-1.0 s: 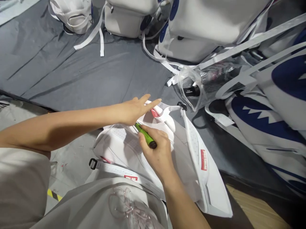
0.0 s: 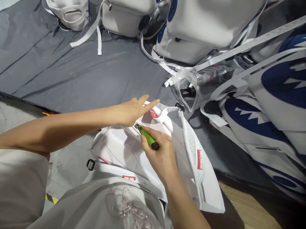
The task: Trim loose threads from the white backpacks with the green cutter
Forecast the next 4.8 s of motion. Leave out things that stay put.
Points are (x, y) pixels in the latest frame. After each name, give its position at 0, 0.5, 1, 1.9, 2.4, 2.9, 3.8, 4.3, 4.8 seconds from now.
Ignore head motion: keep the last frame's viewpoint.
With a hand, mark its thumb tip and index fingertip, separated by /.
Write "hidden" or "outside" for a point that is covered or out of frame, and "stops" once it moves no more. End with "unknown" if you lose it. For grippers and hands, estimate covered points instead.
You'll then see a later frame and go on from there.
white backpack with blue shark print: (160, 158) (156, 158) (145, 151) hidden hidden (148, 151) (145, 158) (146, 157) (147, 154)
green cutter with black end: (148, 137) (145, 135) (142, 135) (204, 98) (205, 95) (199, 96) (145, 131) (139, 125) (192, 149)
right hand: (141, 136)/(139, 128) (140, 134)/(137, 127) (139, 134)/(135, 127) (184, 94)/(182, 89) (183, 97)/(183, 93) (197, 95)/(190, 91) (146, 133)/(140, 134) (134, 125)/(128, 122) (179, 143)/(169, 143)

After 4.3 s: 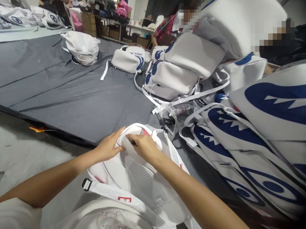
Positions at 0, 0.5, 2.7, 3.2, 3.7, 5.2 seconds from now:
white backpack with blue shark print: (141, 175) (140, 171) (232, 130) (267, 140) stops
white backpack with blue shark print: hidden hidden hidden (127, 164) (138, 151) (140, 144)
green cutter with black end: (136, 143) (177, 164) hidden (208, 216) (166, 147) (186, 171)
left hand: (121, 147)/(124, 128) (123, 149)/(121, 129) (173, 150)/(165, 120) (157, 156)/(162, 140) (156, 165)/(165, 158) (165, 152)/(165, 143)
right hand: (132, 143)/(127, 140) (167, 160)/(160, 160) unknown

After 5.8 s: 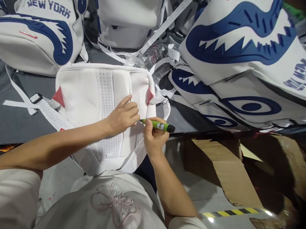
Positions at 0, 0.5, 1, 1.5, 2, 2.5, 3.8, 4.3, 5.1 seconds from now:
white backpack with blue shark print: (105, 118) (105, 115) (104, 115) (103, 114) (103, 114) (105, 114) (131, 165) (136, 157) (137, 150)
green cutter with black end: (158, 125) (159, 123) (158, 122) (160, 121) (157, 119) (164, 122) (148, 166) (144, 163) (145, 145)
left hand: (138, 120)/(134, 119) (138, 119)/(133, 120) (136, 118)/(133, 121) (137, 120)/(133, 122) (136, 119)/(132, 123) (136, 119)/(133, 123) (135, 141)/(128, 135) (127, 120)/(142, 91) (130, 118)/(149, 96)
right hand: (148, 120)/(149, 120) (146, 118)/(146, 121) (148, 118)/(148, 121) (149, 117)/(148, 121) (146, 116)/(144, 121) (149, 118)/(149, 121) (141, 156)/(141, 150) (134, 156)/(132, 152) (137, 142)/(135, 136)

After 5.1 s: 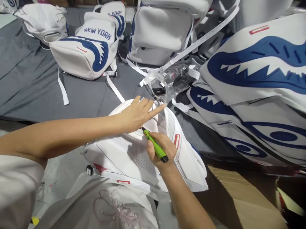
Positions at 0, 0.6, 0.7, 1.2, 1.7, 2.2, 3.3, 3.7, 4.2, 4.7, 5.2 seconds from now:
white backpack with blue shark print: (146, 151) (145, 147) (145, 146) (143, 144) (140, 143) (139, 142) (141, 143) (144, 155) (144, 164) (144, 163) (146, 161)
green cutter with black end: (155, 145) (158, 138) (159, 137) (157, 135) (156, 135) (154, 134) (154, 135) (152, 142) (123, 153) stops
left hand: (144, 121)/(165, 105) (142, 121)/(161, 103) (142, 120)/(161, 103) (145, 122)/(170, 103) (146, 118)/(167, 102) (146, 118)/(166, 103) (145, 120)/(163, 103) (133, 130)/(156, 101) (109, 132)/(122, 105) (113, 132)/(121, 103) (106, 129)/(124, 106)
right hand: (147, 141)/(147, 135) (151, 135)/(147, 131) (152, 136)/(148, 131) (151, 135)/(147, 130) (149, 133)/(145, 128) (146, 131)/(144, 128) (147, 130)/(145, 127) (143, 136)/(142, 137) (116, 152)/(114, 146) (116, 152)/(114, 148) (117, 149)/(115, 144)

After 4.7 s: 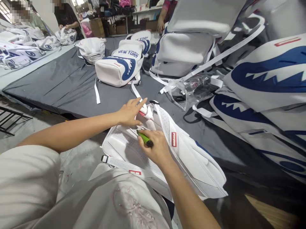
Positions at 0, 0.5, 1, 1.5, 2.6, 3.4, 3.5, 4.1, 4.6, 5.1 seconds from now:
white backpack with blue shark print: (163, 154) (164, 154) (164, 150) (159, 144) (152, 142) (152, 145) (153, 144) (151, 144) (147, 137) (148, 128)
green cutter with black end: (145, 139) (145, 138) (146, 133) (144, 129) (139, 129) (141, 129) (141, 129) (138, 126) hidden hidden
left hand: (136, 124)/(146, 101) (130, 122)/(148, 104) (129, 121)/(140, 102) (131, 119)/(141, 101) (130, 119)/(142, 102) (130, 119)/(141, 102) (130, 119)/(141, 102) (130, 119)/(140, 103) (130, 121)/(141, 104) (132, 122)/(142, 102)
right hand: (139, 137)/(137, 135) (140, 135)/(138, 132) (139, 131)/(137, 127) (139, 129)/(139, 126) (137, 128)/(135, 124) (137, 129)/(135, 124) (138, 128)/(136, 124) (134, 127)/(132, 123) (185, 99)/(182, 97) (183, 101)/(180, 103)

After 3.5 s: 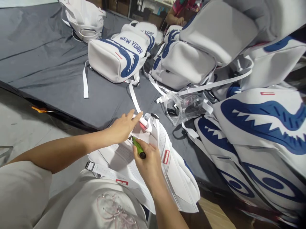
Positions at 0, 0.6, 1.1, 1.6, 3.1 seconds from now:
white backpack with blue shark print: (147, 165) (146, 164) (142, 156) (145, 145) (138, 166)
green cutter with black end: (138, 148) (135, 144) hidden hidden (148, 141)
left hand: (125, 130)/(140, 113) (125, 129)/(140, 113) (124, 131)/(140, 114) (126, 132)/(141, 113) (118, 140)/(118, 121)
right hand: (134, 146)/(132, 139) (131, 144)/(128, 138) (180, 117)/(177, 113) (175, 115)/(171, 116) (136, 140)/(133, 140)

